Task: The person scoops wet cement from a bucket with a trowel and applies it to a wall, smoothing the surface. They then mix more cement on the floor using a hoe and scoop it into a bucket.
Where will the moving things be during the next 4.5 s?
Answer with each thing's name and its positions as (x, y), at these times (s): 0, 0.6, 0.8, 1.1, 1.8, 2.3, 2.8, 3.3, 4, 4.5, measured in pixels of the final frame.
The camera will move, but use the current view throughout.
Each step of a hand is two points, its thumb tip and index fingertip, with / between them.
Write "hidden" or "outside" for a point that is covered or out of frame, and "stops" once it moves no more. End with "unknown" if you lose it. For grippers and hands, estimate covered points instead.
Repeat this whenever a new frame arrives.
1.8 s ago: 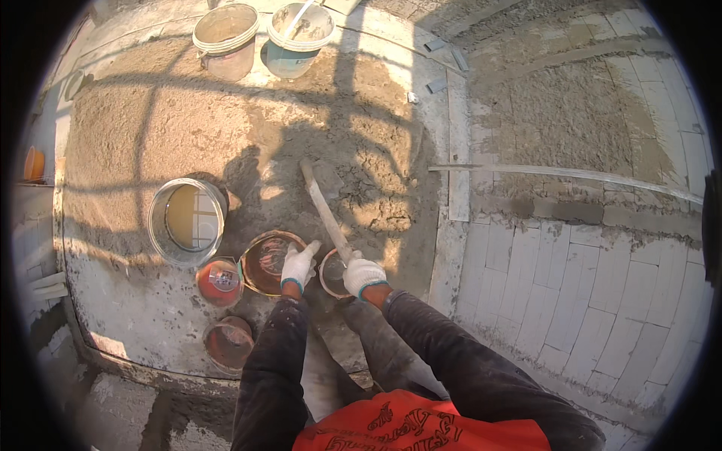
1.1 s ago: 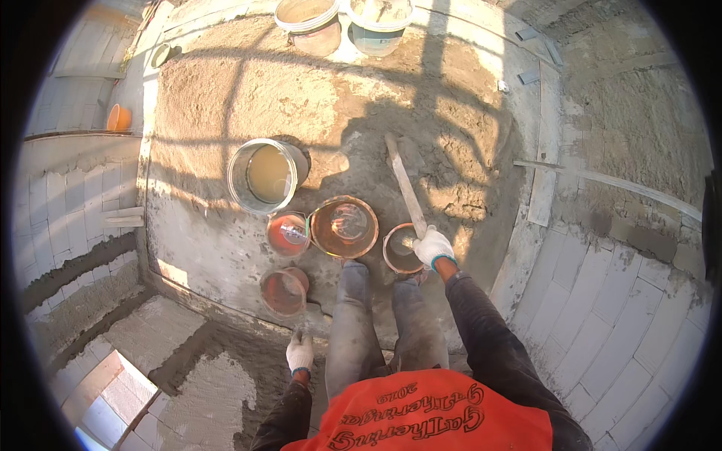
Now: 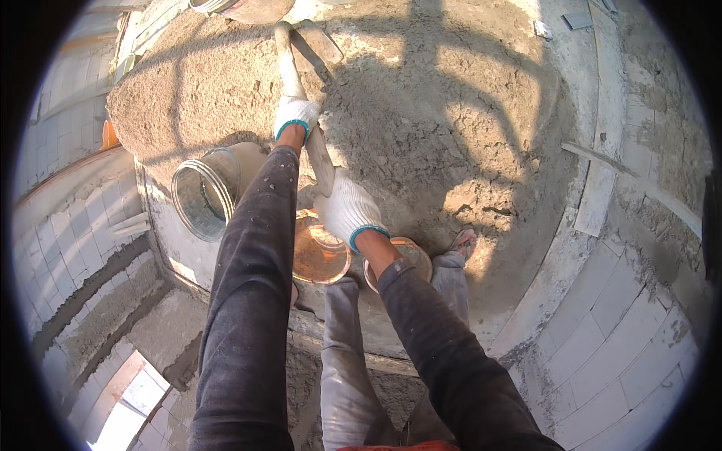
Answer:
hoe with wooden handle: (305, 113) (420, 235) (407, 224) (277, 150) (407, 244) (405, 146) (463, 202) (432, 139) (420, 106) hidden
left hand: (323, 106)/(314, 112) (457, 258)/(445, 253) (454, 266)/(440, 259) (315, 148)/(310, 154) (448, 257)/(444, 259) (468, 217)/(450, 208) (472, 231)/(463, 233) (466, 252)/(454, 248) (442, 180)/(443, 207) (356, 85)/(371, 110)
right hand: (329, 202)/(346, 183) (476, 353)/(483, 333) (472, 356)/(478, 334) (349, 251)/(359, 230) (488, 352)/(495, 331) (450, 328)/(468, 309) (436, 338)/(451, 323) (422, 360)/(439, 338) outside/(440, 437) outside

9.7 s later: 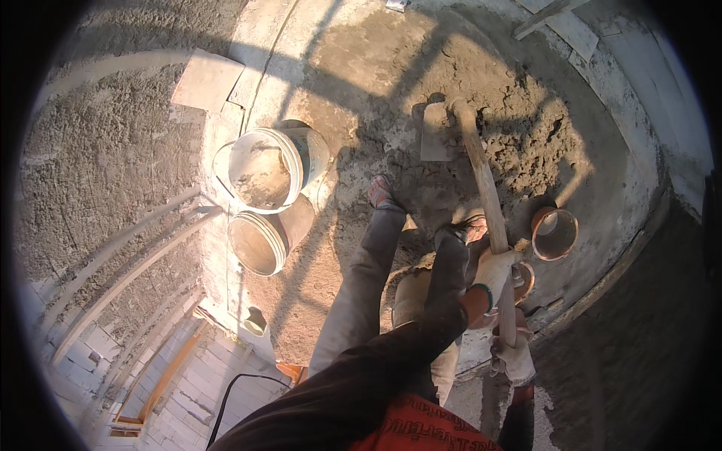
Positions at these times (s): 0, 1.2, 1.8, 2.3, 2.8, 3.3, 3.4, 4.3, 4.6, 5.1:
hoe with wooden handle: (490, 201) (486, 247) (431, 71) (486, 42) (475, 187) (435, 90) (430, 49) (460, 216) (418, 151) (415, 111)
left hand: (516, 252)/(510, 251) (488, 240)/(488, 243) (452, 77)/(443, 83) (485, 58)/(473, 50) (487, 216)/(479, 216) (455, 109)/(450, 115) (445, 53)/(442, 59) (489, 240)/(493, 241) (450, 173)/(448, 176) (413, 138)/(406, 135)
right hand: (491, 345)/(491, 334) (505, 370)/(507, 355) (403, 223)/(412, 220) (454, 103)/(450, 107) (444, 316)/(451, 312) (404, 235)/(417, 228) (395, 170)/(401, 170) (478, 341)/(484, 337) (430, 298)/(439, 290) (380, 178)/(376, 179)

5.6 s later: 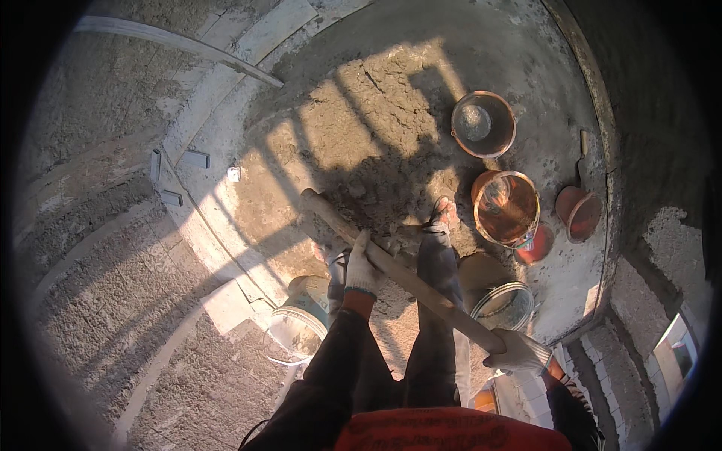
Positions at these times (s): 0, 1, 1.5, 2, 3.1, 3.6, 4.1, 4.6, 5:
hoe with wooden handle: (389, 266) (290, 69) (312, 148) (343, 246) (320, 160) (342, 223) (384, 197) (349, 183) (338, 180)
clear printed plastic cup: (527, 240) (527, 240) (527, 240) (527, 240) (527, 240) (527, 240) (527, 240) (528, 236) (563, 285)
left hand: (371, 234)/(378, 234) (308, 76)/(302, 77) (333, 154)/(329, 155) (361, 248)/(359, 244) (338, 114)/(329, 116) (320, 261)/(317, 253) (313, 283)/(297, 291) (289, 284)/(274, 291) (271, 275)/(259, 282)
right hand: (481, 360)/(483, 343) (269, 151)/(278, 156) (321, 241)/(333, 240) (405, 338)/(411, 334) (314, 290)/(329, 280) (375, 318)/(379, 310) (536, 251)/(528, 251) (527, 242)/(522, 241) (555, 304)/(551, 302)

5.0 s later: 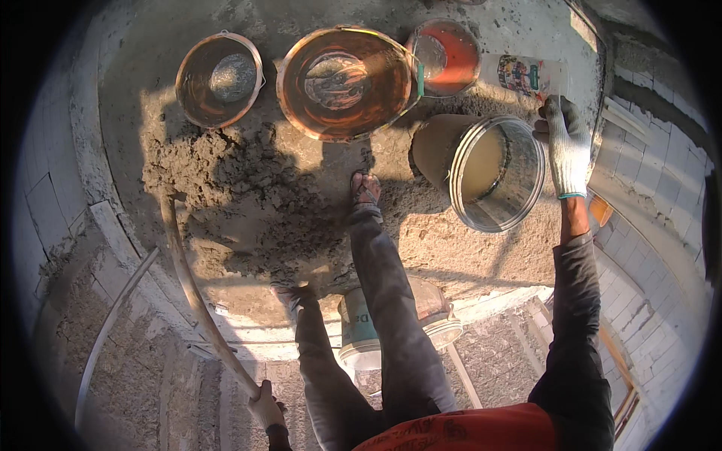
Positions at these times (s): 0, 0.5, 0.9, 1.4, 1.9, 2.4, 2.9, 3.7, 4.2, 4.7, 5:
hoe with wooden handle: (197, 304) (204, 311) (202, 308) (200, 331) (209, 339) (209, 339) (209, 339) (204, 300) (205, 301) (206, 300) (207, 308)
clear printed plastic cup: (523, 76) (475, 178) (468, 177) (510, 238) (265, 272) (287, 316) (487, 266) (477, 170) (473, 160) (526, 185) (528, 164)
left hand: (264, 383)/(266, 391) (266, 382)/(267, 385) (265, 385)/(266, 386) (275, 378)/(279, 387) (173, 423)/(178, 409) outside (251, 448)/(242, 438) (254, 352)/(233, 344) (252, 350)/(230, 344) (256, 349)/(239, 342) (256, 352)/(238, 345)
right hand: (549, 104)/(543, 104) (481, 177)/(481, 168) (466, 163)/(466, 159) (522, 239)/(521, 228) (278, 251)/(281, 238) (275, 296)/(281, 279) (501, 253)/(509, 237) (473, 156)/(472, 154) (479, 161)/(477, 157) (534, 151)/(543, 156) (557, 142)/(561, 143)

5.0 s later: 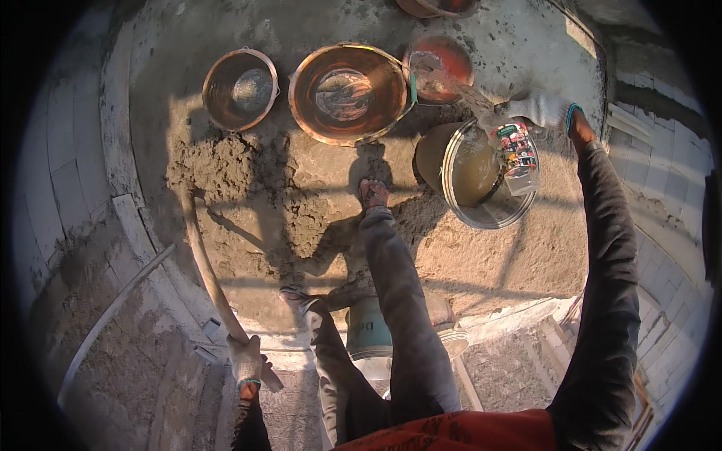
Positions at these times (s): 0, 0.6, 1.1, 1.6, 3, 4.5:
hoe with wooden handle: (214, 288) (219, 294) (216, 289) (212, 287) (291, 349) (262, 291)
clear printed plastic cup: (518, 156) (508, 157) (498, 158) (455, 57) hidden (404, 87)
left hand: (255, 336)/(240, 330) (257, 335)/(243, 331) (256, 333)/(239, 327) (256, 338)/(242, 332) (296, 334)/(301, 333) (300, 290)/(299, 281)
right hand: (550, 137)/(556, 139) (476, 172)/(477, 165) (519, 174)/(522, 161) (480, 72)/(482, 65) (375, 401)/(370, 376) (419, 281)/(416, 272)

